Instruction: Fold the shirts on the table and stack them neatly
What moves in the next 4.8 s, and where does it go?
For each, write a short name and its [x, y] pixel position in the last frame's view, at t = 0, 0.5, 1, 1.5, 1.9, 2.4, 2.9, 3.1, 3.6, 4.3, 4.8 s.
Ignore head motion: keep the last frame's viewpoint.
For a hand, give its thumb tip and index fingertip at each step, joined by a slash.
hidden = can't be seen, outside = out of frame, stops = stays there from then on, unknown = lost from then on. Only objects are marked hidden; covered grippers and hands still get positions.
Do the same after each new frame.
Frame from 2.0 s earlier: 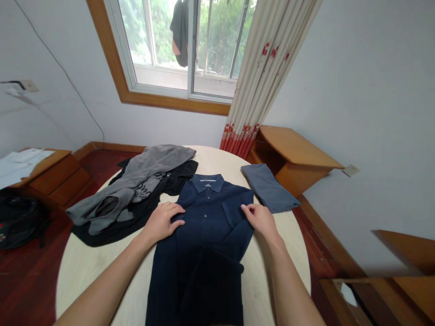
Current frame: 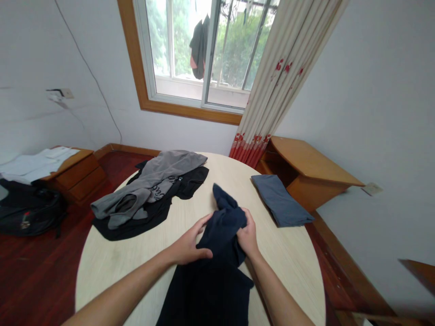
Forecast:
navy blue polo shirt: [217, 249] [224, 241] [203, 217] [174, 182] stops
gray-blue polo shirt with black collar: [281, 201] [281, 201] [281, 201] [281, 197] [284, 195] [228, 229] [212, 237] [212, 238] [215, 268] [209, 268] [214, 222]
left hand: [214, 258]/[213, 215] [211, 265]/[218, 245] unknown

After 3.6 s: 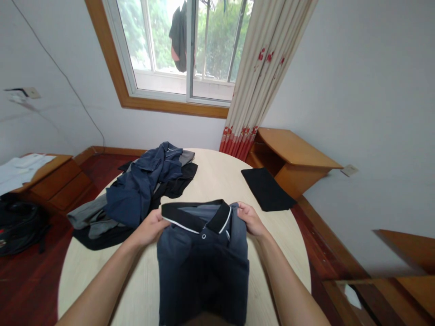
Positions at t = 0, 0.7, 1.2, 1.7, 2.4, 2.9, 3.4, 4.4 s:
gray-blue polo shirt with black collar: [203, 263] [200, 262] [202, 217] [202, 220] [200, 245] [200, 248] [200, 249] [204, 247]
left hand: [179, 217]/[182, 216] [185, 229]/[188, 227] [157, 202]/[160, 198] [183, 215]/[186, 214] [186, 220]/[185, 209] [177, 216]/[179, 204] [161, 203]/[161, 203] [186, 213]/[184, 221]
right hand: [232, 208]/[230, 210] [220, 227]/[215, 224] [243, 202]/[241, 196] [233, 205]/[230, 208] [234, 211]/[237, 212] [276, 195]/[273, 196] [234, 214]/[234, 209] [248, 198]/[241, 202]

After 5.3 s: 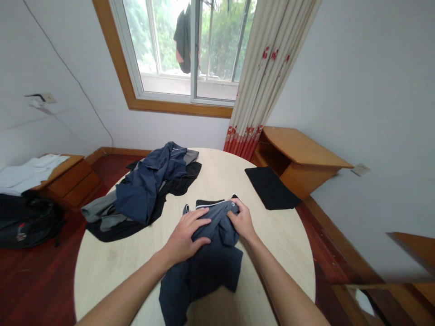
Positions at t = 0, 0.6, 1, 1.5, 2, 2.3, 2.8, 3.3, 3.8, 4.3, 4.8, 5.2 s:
gray-blue polo shirt with black collar: [207, 249] [222, 232] [220, 225] [216, 214] [214, 224] [207, 239] [158, 168] [157, 172] stops
black polo shirt: [272, 188] [272, 188] [272, 188] [272, 188] [272, 188] [272, 188] [272, 188] [273, 188] [218, 213] [214, 223] [202, 252] [200, 255]
left hand: [209, 239]/[211, 222] [200, 230]/[203, 231] [197, 231]/[206, 231] [176, 210]/[180, 212] [198, 239]/[198, 215] [181, 226]/[188, 221] [134, 181]/[135, 174] [197, 213]/[199, 215] [201, 232]/[202, 210] [195, 216]/[198, 213] [180, 216]/[191, 211] [190, 229]/[197, 222]
right hand: [226, 211]/[225, 206] [256, 198]/[257, 194] [243, 199]/[243, 196] [261, 195]/[261, 193] [238, 211]/[238, 195] [223, 227]/[215, 220] [203, 162]/[206, 149] [264, 199]/[268, 194] [225, 214]/[219, 205] [236, 207]/[231, 206] [230, 208]/[226, 205] [214, 226]/[215, 222]

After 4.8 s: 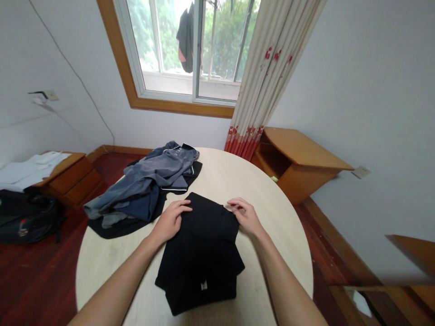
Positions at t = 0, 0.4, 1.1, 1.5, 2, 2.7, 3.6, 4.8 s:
black polo shirt: [202, 249] [200, 253] [207, 243] [204, 242] [202, 243] [200, 246] [194, 231] [204, 216]
left hand: [180, 215]/[192, 210] [190, 227]/[197, 220] [195, 241]/[200, 221] [185, 222]/[188, 216] unknown
right hand: [230, 208]/[226, 204] [214, 224]/[215, 221] [230, 207]/[232, 195] [256, 196]/[256, 195] [266, 195]/[266, 194] [220, 228]/[216, 220] [227, 216]/[220, 215] [219, 236]/[220, 238]

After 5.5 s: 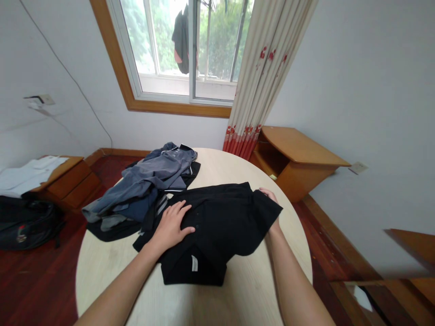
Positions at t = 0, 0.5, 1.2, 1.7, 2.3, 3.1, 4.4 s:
black polo shirt: [211, 228] [202, 242] [141, 104] [161, 168] [159, 171] stops
left hand: [192, 227]/[191, 208] [201, 238]/[197, 211] [147, 110]/[126, 77] [163, 181]/[158, 174] [198, 217]/[198, 217] [195, 215]/[189, 226] [193, 215]/[188, 225]
right hand: [258, 197]/[258, 190] [214, 225]/[211, 209] [231, 204]/[228, 197] [224, 208]/[223, 204] [225, 209]/[222, 206] [219, 211]/[217, 213] [218, 212]/[218, 216]

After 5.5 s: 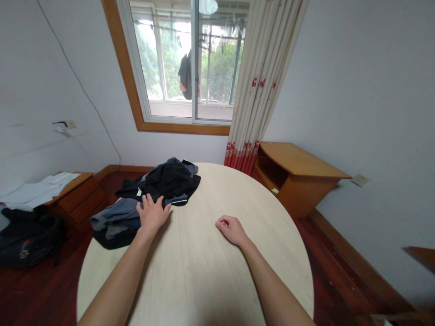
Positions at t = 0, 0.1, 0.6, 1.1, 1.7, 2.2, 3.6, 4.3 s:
black polo shirt: [163, 182] [163, 182] [164, 182] [169, 184] [179, 225] [174, 236] [221, 269] [216, 219]
left hand: [168, 204]/[160, 198] [166, 204]/[160, 196] [159, 199]/[158, 196] [167, 171]/[169, 172] [163, 185]/[160, 191] [152, 188]/[154, 193] [167, 234]/[177, 230] [189, 161]/[188, 152]
right hand: [217, 222]/[216, 226] [217, 223]/[216, 226] [217, 223]/[216, 225] [220, 219]/[218, 216] [217, 225]/[216, 207] [210, 263]/[208, 260] [236, 213]/[242, 214] [242, 164]/[239, 157]

